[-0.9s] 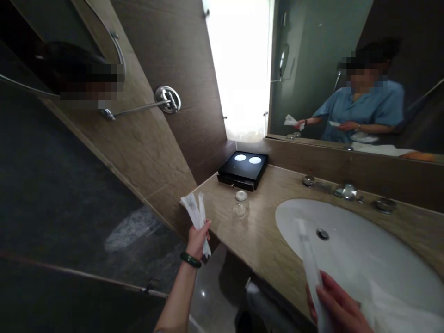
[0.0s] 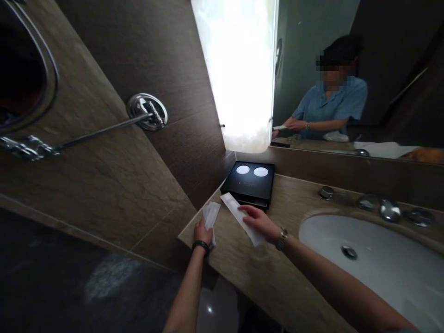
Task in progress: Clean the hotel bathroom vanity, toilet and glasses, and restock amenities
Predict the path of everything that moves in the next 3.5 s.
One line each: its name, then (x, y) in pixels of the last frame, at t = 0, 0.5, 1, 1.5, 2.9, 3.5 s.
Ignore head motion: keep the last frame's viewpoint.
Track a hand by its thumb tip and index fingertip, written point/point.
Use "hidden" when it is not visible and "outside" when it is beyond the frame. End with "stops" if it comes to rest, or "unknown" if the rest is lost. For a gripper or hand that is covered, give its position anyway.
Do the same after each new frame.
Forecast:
long white amenity packet: (241, 218) (236, 216) (209, 196) (222, 201) hidden (240, 202)
black amenity box drawer: (244, 201) (244, 201) (243, 203) (240, 209) stops
left hand: (210, 227)/(204, 218) (214, 206)/(215, 203) (211, 198)/(210, 194) (225, 205)/(225, 202) (241, 204)/(245, 204) (240, 211)/(241, 209)
right hand: (244, 218)/(239, 207) (237, 220)/(239, 205) (262, 207)/(257, 204) (262, 217)/(255, 215) (258, 210)/(255, 213) (268, 231)/(269, 223)

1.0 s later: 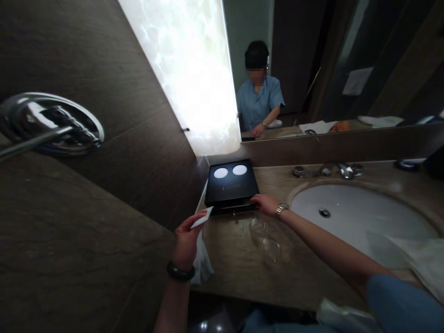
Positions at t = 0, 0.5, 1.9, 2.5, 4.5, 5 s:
white wiping cloth: (420, 259) (420, 259) (420, 259) (420, 259) hidden (387, 315)
long white amenity packet: (202, 218) (215, 217) hidden (231, 209) stops
clear drinking glass: (258, 228) (258, 228) (258, 228) (258, 228) (241, 245) (339, 264)
left hand: (206, 221)/(201, 215) (220, 220)/(219, 217) (232, 211)/(236, 209) (235, 218)/(234, 217) (247, 243)/(230, 240) (352, 257)/(344, 256)
right hand: (256, 206)/(249, 204) (259, 216)/(251, 216) (254, 211)/(251, 214) (273, 228)/(269, 219) unknown

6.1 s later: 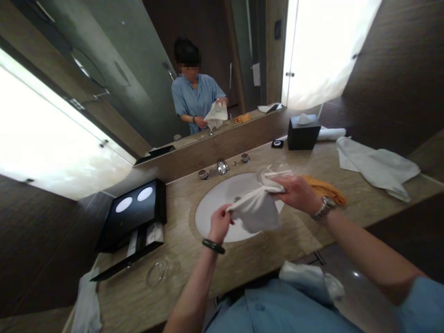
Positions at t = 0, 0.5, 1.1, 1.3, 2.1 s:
white wiping cloth: (258, 208) (262, 278) (241, 287) (241, 272) (235, 283)
clear drinking glass: (274, 179) (263, 217) (248, 272) hidden hidden
left hand: (239, 207)/(240, 207) (268, 249)/(273, 270) (241, 253)/(249, 271) (244, 255)/(246, 256) (235, 267)/(239, 273)
right hand: (268, 192)/(272, 196) (280, 316)/(267, 302) (262, 309)/(264, 305) (247, 292)/(247, 289) (252, 310)/(249, 304)

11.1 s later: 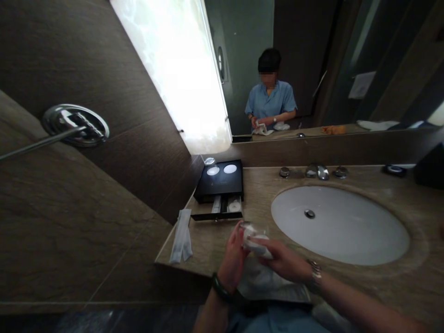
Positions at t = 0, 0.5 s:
white wiping cloth: (267, 273) (264, 253)
clear drinking glass: (251, 237) (227, 188)
left hand: (243, 227)/(245, 222) (227, 180)/(224, 179)
right hand: (257, 261)/(243, 249) (275, 257)/(267, 242)

